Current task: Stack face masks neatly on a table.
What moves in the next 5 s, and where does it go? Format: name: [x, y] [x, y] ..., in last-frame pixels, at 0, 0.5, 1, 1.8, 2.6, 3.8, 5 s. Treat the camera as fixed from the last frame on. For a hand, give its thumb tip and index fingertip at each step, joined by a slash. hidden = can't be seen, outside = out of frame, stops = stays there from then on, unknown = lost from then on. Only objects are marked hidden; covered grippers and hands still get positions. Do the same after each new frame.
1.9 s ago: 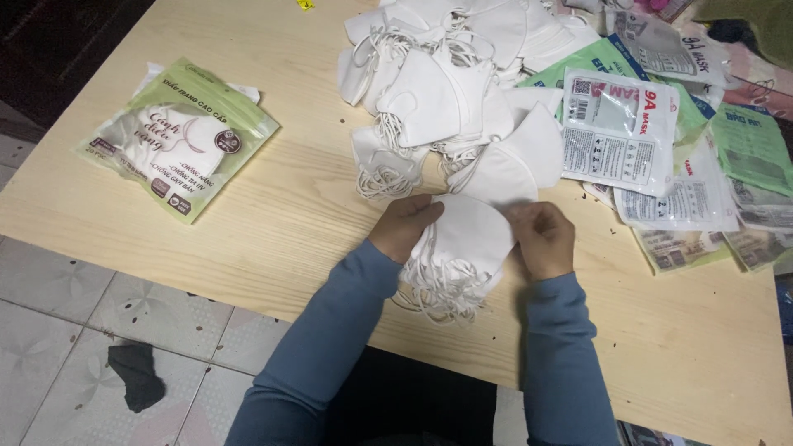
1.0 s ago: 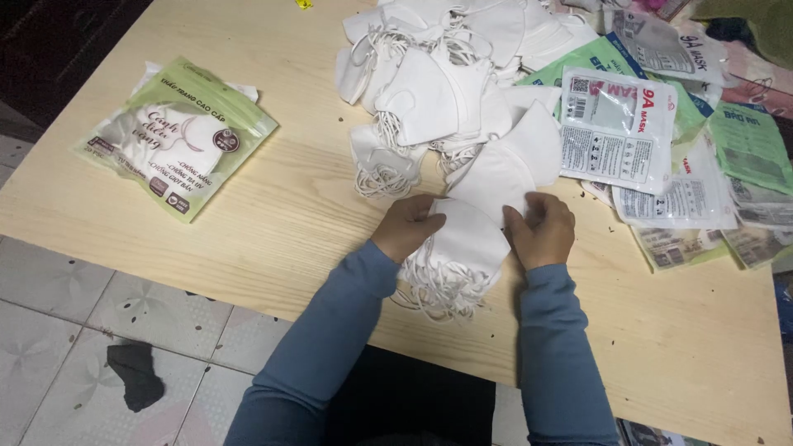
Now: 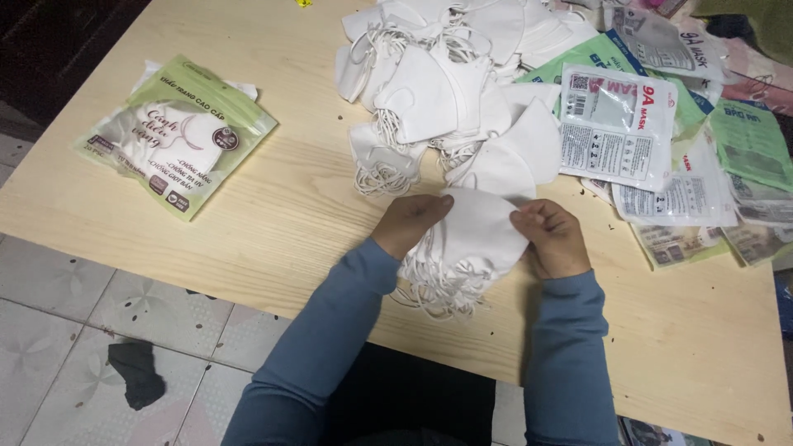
white folded face mask: [498, 171] [498, 171] [499, 180] [534, 194] [467, 231] hidden hidden
white folded face mask: hidden hidden hidden hidden [507, 176] [478, 225] hidden
white folded face mask: hidden hidden hidden hidden hidden [497, 170] [516, 191]
left hand: [449, 199]/[454, 203] [453, 201]/[455, 210] [443, 204]/[438, 217] [440, 195]/[441, 202] [438, 190]/[444, 197] [436, 193]/[441, 196] [436, 211]/[446, 193]
right hand: [516, 214]/[521, 213] [513, 204]/[540, 196] [530, 200]/[538, 202] [586, 194]/[588, 204] [506, 226]/[506, 232] [507, 212]/[512, 214] [548, 201]/[550, 206]

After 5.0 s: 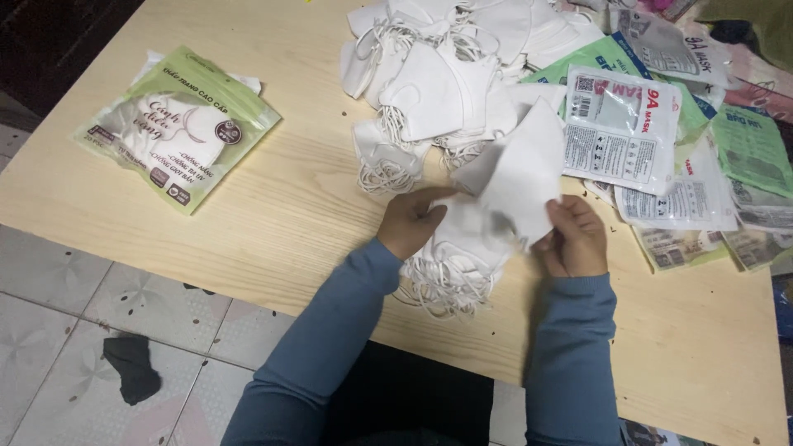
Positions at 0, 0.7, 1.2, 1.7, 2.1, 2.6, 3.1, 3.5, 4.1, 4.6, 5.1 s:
stack of white face masks: [458, 250] [460, 246] [460, 247] [462, 246] [462, 242] [457, 240] [460, 249] [459, 245] [425, 192] [452, 219] [453, 229]
bundle of white face masks: hidden hidden hidden hidden hidden hidden hidden hidden [458, 261] [516, 176] [515, 179]
white folded face mask: [520, 192] [472, 233] hidden hidden hidden hidden hidden hidden hidden hidden hidden
white folded face mask: hidden [497, 174] [545, 188] [477, 225] hidden hidden hidden hidden hidden hidden hidden
white folded face mask: hidden [534, 143] [534, 143] [534, 143] [534, 143] [538, 152] [571, 176] [489, 232] hidden hidden hidden
left hand: [440, 210]/[450, 192] [447, 199]/[448, 208] [443, 195]/[448, 187] [439, 189]/[455, 185] [447, 191]/[454, 183] [434, 189]/[445, 189] [450, 201]/[450, 206] [436, 190]/[441, 193] [392, 161]/[404, 150] [427, 181]/[433, 175] [439, 194]/[445, 188]
right hand: [552, 202]/[554, 208] [507, 201]/[534, 189] [593, 195]/[595, 195] [507, 211]/[509, 217] [521, 198]/[523, 206] [522, 178]/[570, 160] [586, 184]/[594, 189] [509, 220]/[514, 219] [451, 257]/[471, 203] [506, 195]/[548, 146] [542, 198]/[551, 185]

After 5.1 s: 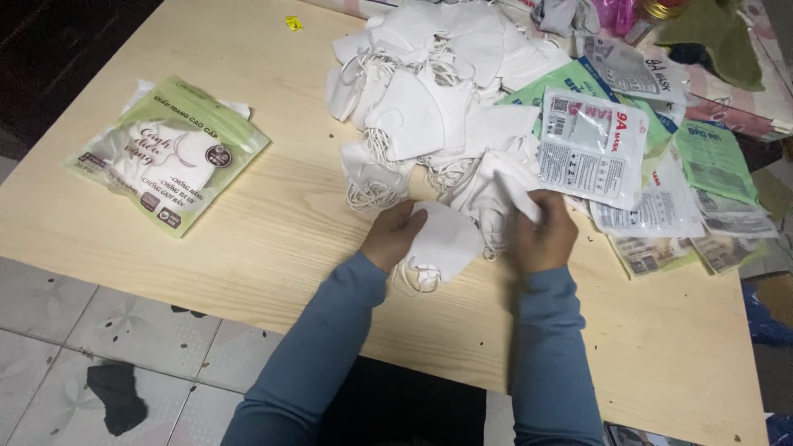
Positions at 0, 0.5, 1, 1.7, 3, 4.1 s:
right hand: [523, 212]/[530, 199] [449, 244]/[457, 221] [455, 235]/[465, 221] [523, 200]/[533, 203] [495, 212]/[528, 193] [526, 205]/[532, 203]

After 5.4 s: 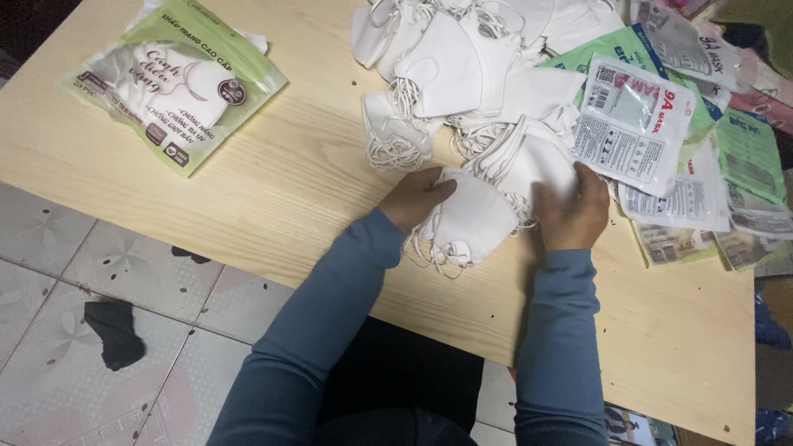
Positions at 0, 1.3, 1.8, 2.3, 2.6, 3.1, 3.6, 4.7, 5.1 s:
white folded face mask: hidden hidden [540, 157] [541, 159] [541, 160] [496, 203] hidden hidden hidden
left hand: [453, 179]/[456, 175] [461, 179]/[464, 169] [466, 190]/[476, 174] [447, 186]/[455, 145] [446, 190]/[463, 183] [457, 163]/[459, 179] [454, 188]/[455, 188] [444, 163]/[458, 163] [458, 171]/[462, 162]
right hand: [539, 185]/[578, 163] [494, 192]/[500, 194] [530, 188]/[576, 161] [529, 192]/[583, 159] [552, 182]/[566, 176] [496, 206]/[516, 192] [537, 180]/[594, 158] [501, 187]/[508, 187] [500, 187]/[505, 189]

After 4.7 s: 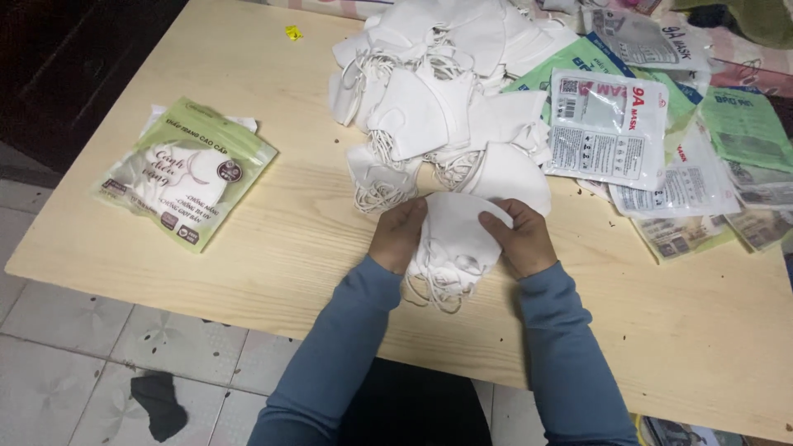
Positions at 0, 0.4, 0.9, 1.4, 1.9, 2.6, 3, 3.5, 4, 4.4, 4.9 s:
white folded face mask: hidden [515, 178] [509, 186] [509, 204] [461, 237] hidden hidden hidden hidden hidden hidden
white folded face mask: hidden hidden hidden hidden [511, 178] [505, 182] [526, 185] [508, 194] [464, 237] [462, 225] [458, 234]
left hand: [419, 200]/[434, 196] [431, 205]/[437, 196] [432, 210]/[438, 204] [431, 210]/[437, 208] [431, 205]/[437, 205] [436, 213]/[442, 211] [432, 209]/[439, 209] [430, 208]/[432, 207] [426, 207]/[431, 204] [424, 205]/[430, 202] [429, 204]/[436, 207]
right hand: [479, 212]/[486, 210] [478, 211]/[485, 213] [518, 200]/[551, 176] [532, 201]/[540, 199] [481, 220]/[490, 218] [511, 210]/[546, 181] [557, 191]/[560, 193] [542, 189]/[540, 185] [480, 227]/[485, 223] [478, 215]/[485, 210] [471, 220]/[476, 218]

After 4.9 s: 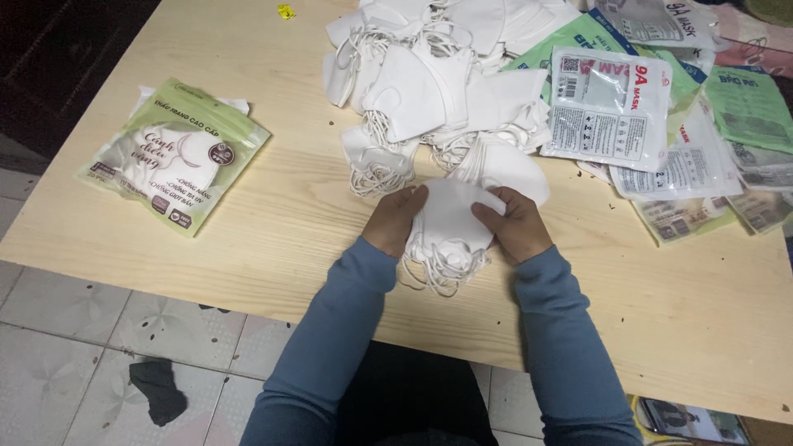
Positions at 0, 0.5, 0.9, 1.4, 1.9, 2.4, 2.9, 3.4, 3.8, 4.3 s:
stack of white face masks: [451, 230] [457, 236] [457, 241] [458, 242] [458, 242] [456, 241] [448, 252] [459, 243] [459, 233] [458, 239]
white folded face mask: hidden [511, 172] [507, 173] [507, 175] [510, 174] [506, 176] [489, 210] [469, 229] [463, 218] [465, 228]
left hand: [429, 186]/[436, 190] [430, 202]/[430, 195] [432, 212]/[453, 204] [436, 214]/[451, 206] [436, 217]/[450, 206] [435, 216]/[448, 205] [435, 186]/[445, 200] [442, 203]/[438, 193] [429, 186]/[438, 179] [431, 194]/[435, 190]
right hand: [472, 203]/[478, 201] [512, 193]/[553, 164] [535, 184]/[545, 176] [533, 190]/[538, 186] [523, 195]/[552, 165] [538, 188]/[543, 184] [520, 199]/[526, 193] [524, 187]/[541, 178] [526, 192]/[549, 174] [534, 189]/[542, 182]

